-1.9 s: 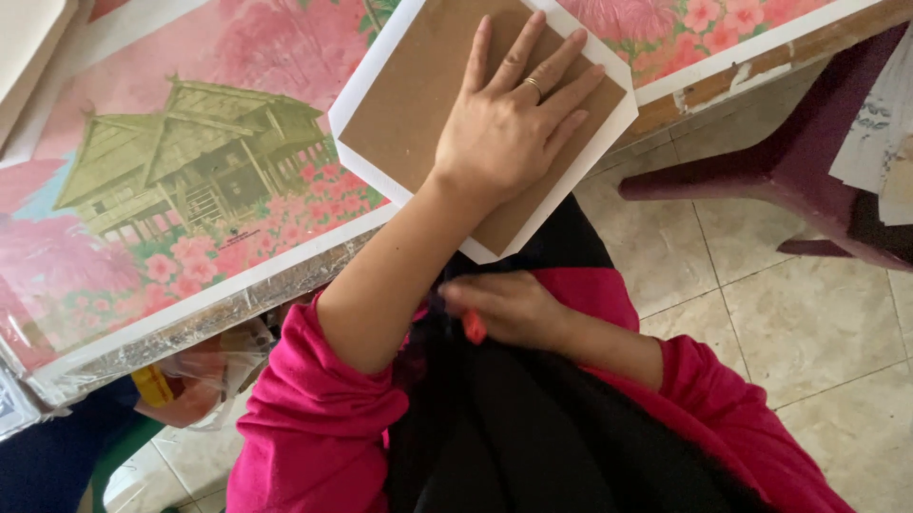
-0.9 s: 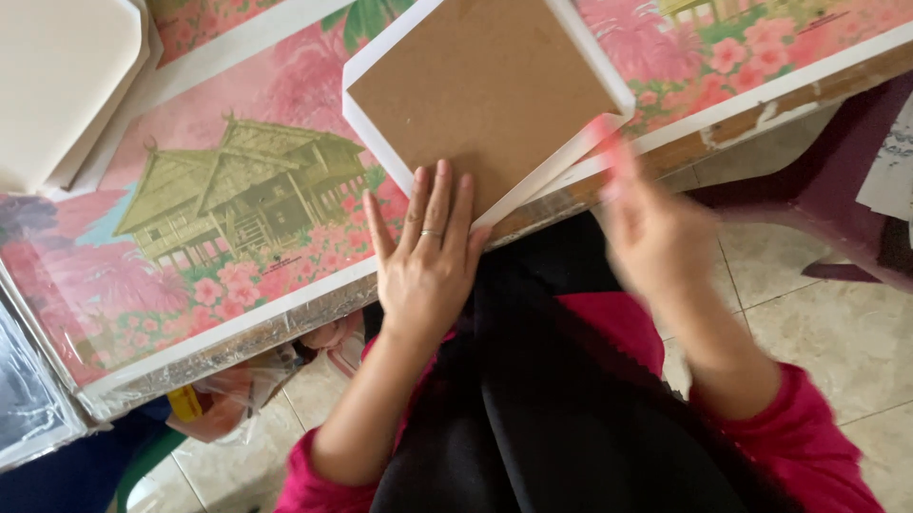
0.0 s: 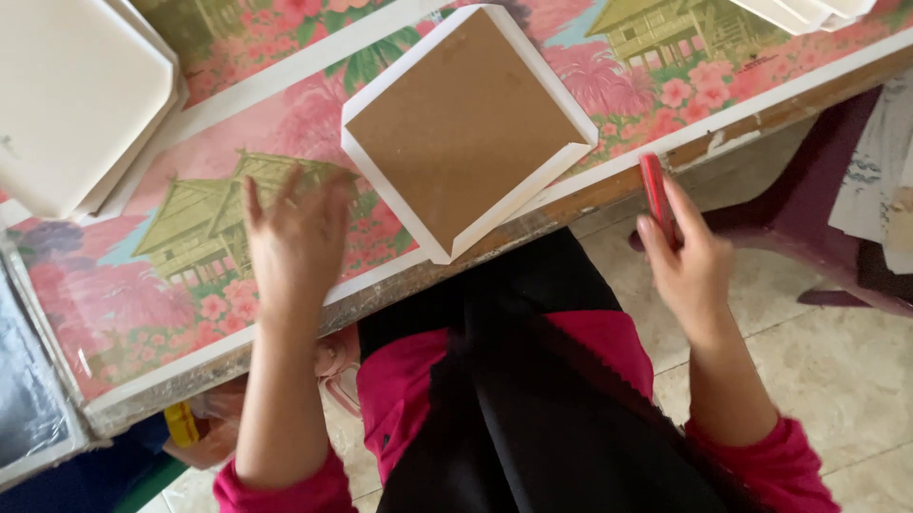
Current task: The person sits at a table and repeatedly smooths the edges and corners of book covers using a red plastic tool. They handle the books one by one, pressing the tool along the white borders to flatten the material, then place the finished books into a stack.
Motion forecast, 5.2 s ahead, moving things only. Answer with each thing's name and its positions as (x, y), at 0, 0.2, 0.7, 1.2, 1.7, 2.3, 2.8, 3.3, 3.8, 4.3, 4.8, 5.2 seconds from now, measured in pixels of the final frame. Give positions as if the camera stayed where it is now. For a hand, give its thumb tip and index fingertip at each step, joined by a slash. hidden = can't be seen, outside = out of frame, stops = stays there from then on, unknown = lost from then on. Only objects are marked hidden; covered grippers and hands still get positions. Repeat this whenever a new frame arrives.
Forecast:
red plastic tool: (656, 197) (630, 219) (603, 245) (515, 322) (584, 210) (584, 172) (602, 191) (620, 211) (889, 104) (835, 14) (758, 113) (743, 120)
white-bordered cardboard book cover: (468, 131) (471, 123) (533, 177) (541, 161) (515, 118) (515, 111) (500, 117) (376, 117) outside outside stops
white-bordered cardboard book cover: (68, 100) (68, 100) (68, 100) (68, 100) (68, 100) (68, 100) (68, 100) (68, 100) (68, 100) (68, 100) (68, 100) outside
left hand: (342, 191)/(348, 180) (468, 133)/(441, 84) (572, 177)/(591, 134) (580, 171)/(603, 148) (551, 190)/(577, 142) (487, 224)/(479, 182) (516, 180)/(505, 152) (325, 242)/(316, 235) (369, 211)/(382, 181) (416, 225)/(425, 212) (205, 141)/(197, 115) (51, 166)/(70, 176)
right hand: (643, 219)/(661, 178) (619, 240)/(615, 236) (600, 268)/(596, 250) (505, 316)/(519, 280) (610, 238)/(617, 191) (578, 208)/(585, 164) (484, 276)/(480, 259) (599, 235)/(584, 225) (800, 104)/(799, 115) outside (739, 68)/(742, 80) (739, 74)/(735, 85)

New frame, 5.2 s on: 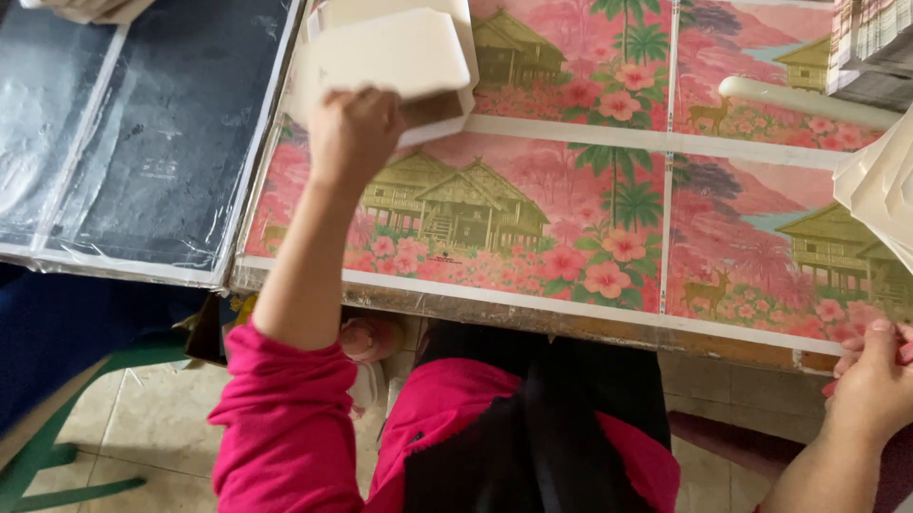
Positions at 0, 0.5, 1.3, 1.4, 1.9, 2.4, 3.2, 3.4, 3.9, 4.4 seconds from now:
red plastic tool: (870, 363) (819, 403) (622, 416) (618, 450) (740, 348) (707, 330) (817, 387) (773, 415) (845, 439) (807, 460)
white-bordered cardboard book cover: (382, 64) (638, 188) (678, 275) (682, 268) (679, 247) (689, 245) (628, 185) (633, 166) (683, 337) (675, 293)
white-bordered cardboard book cover: (431, 111) (442, 214) stops
left hand: (388, 103)/(390, 115) (599, 137)/(606, 95) (766, 342)/(788, 326) (775, 350)/(787, 321) (712, 312)/(752, 311) (652, 314)/(667, 279) (616, 187)/(609, 166) (671, 183)/(668, 143) (760, 388)/(810, 377) (759, 364)/(789, 337)
right hand: (882, 326)/(874, 333) (804, 409)/(811, 382) (595, 390)/(630, 367) (590, 418)/(611, 402) (741, 383)/(758, 354) (720, 369)/(736, 332) (802, 403)/(806, 389) (759, 426)/(739, 410) (757, 395)/(810, 416) (785, 447)/(790, 439)

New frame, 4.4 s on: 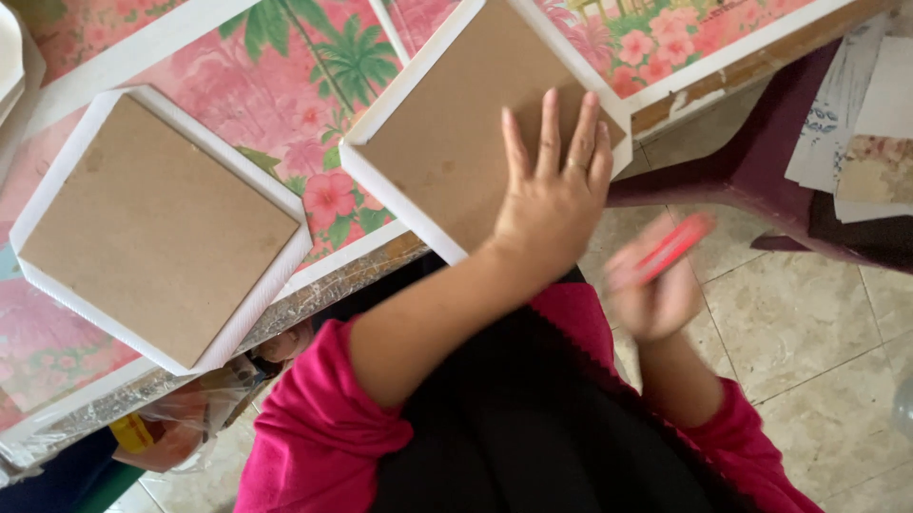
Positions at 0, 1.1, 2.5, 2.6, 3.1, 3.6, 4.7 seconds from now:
red plastic tool: (665, 254) (589, 126) (646, 184) (614, 210) (631, 188) (713, 119) (617, 199)
white-bordered cardboard book cover: (485, 135) (446, 94) (396, 77) (400, 102) (515, 92) hidden hidden
white-bordered cardboard book cover: (160, 231) (160, 231) (160, 231) (160, 231) (160, 231) (172, 237) (454, 148)
left hand: (587, 178)/(602, 126) (419, 187)/(439, 150) (357, 204)/(346, 178) (395, 209)/(381, 180) (480, 311)/(488, 309) (310, 314)/(224, 279) (523, 235)/(514, 241)
right hand: (642, 251)/(644, 240) (582, 173)/(583, 131) (618, 181)/(598, 172) (587, 208)/(574, 198) (592, 174)/(597, 194) (730, 30)/(714, 45) (617, 201)/(599, 186)

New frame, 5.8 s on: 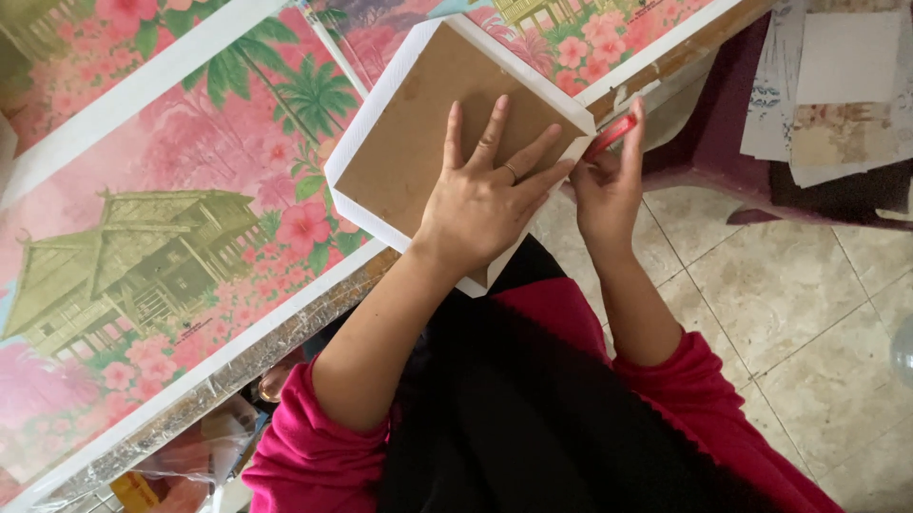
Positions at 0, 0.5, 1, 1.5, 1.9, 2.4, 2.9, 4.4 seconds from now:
red plastic tool: (606, 140) (543, 198) (504, 177) (524, 152) (620, 159) (620, 170) (620, 180) (436, 198)
white-bordered cardboard book cover: (456, 154) (421, 131) (404, 124) (404, 120) (418, 143) (481, 199) (468, 207) (361, 129)
left hand: (553, 189)/(574, 162) (489, 222)/(524, 150) (465, 218)/(478, 132) (412, 216)/(429, 140) (494, 194)/(504, 179) (543, 219)/(569, 172) (526, 216)/(553, 181) (368, 227)/(365, 191)
right hand: (569, 164)/(630, 114) (530, 241)/(541, 195) (526, 210)/(513, 158) (525, 198)/(518, 156) (603, 184)/(605, 157) (536, 219)/(550, 193) (557, 197)/(599, 163) (460, 240)/(446, 197)

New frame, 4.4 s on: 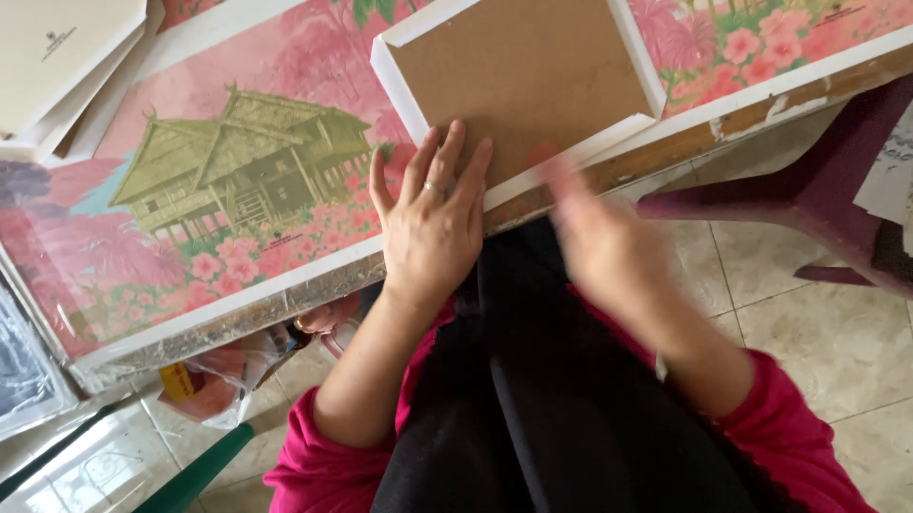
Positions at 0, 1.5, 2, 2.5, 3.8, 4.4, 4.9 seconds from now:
red plastic tool: (552, 171) outside (770, 54) (777, 70) (790, 117) (682, 178) (677, 208)
white-bordered cardboard book cover: (516, 78) outside outside outside outside hidden hidden
white-bordered cardboard book cover: (50, 50) (50, 50) (50, 50) outside (396, 54) (538, 178) (542, 164)
left hand: (483, 183)/(490, 146) (411, 211)/(415, 174) (444, 212)/(451, 194) (124, 94)/(113, 67) (238, 5)/outside (624, 249)/(623, 223) (648, 188)/(680, 169)
right hand: (563, 220)/(564, 172) (894, 122)/(891, 135) (740, 63)/(739, 55) (738, 76)/(739, 72) (780, 110)/(752, 104) (644, 228)/(648, 201) (621, 224)/(673, 197)

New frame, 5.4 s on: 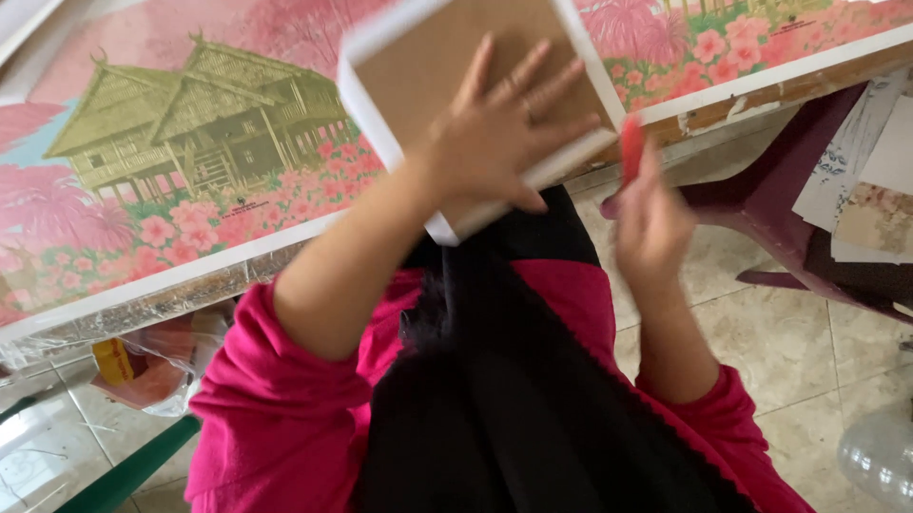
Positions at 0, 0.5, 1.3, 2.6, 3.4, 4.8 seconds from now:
red plastic tool: (631, 154) (543, 180) hidden (479, 315) (561, 148) (648, 160)
white-bordered cardboard book cover: (478, 97) (471, 72) (546, 70) (499, 115) (462, 39) (464, 124)
left hand: (549, 218)/(601, 121) (517, 176)/(558, 96) (537, 158)/(535, 118) (600, 125)/(609, 86) (512, 127)/(573, 70) (452, 219)/(471, 198)
right hand: (624, 202)/(647, 163) (568, 205)/(565, 157) (529, 211)/(526, 196) (460, 314)/(458, 286) (575, 164)/(580, 121) (626, 176)/(656, 136)

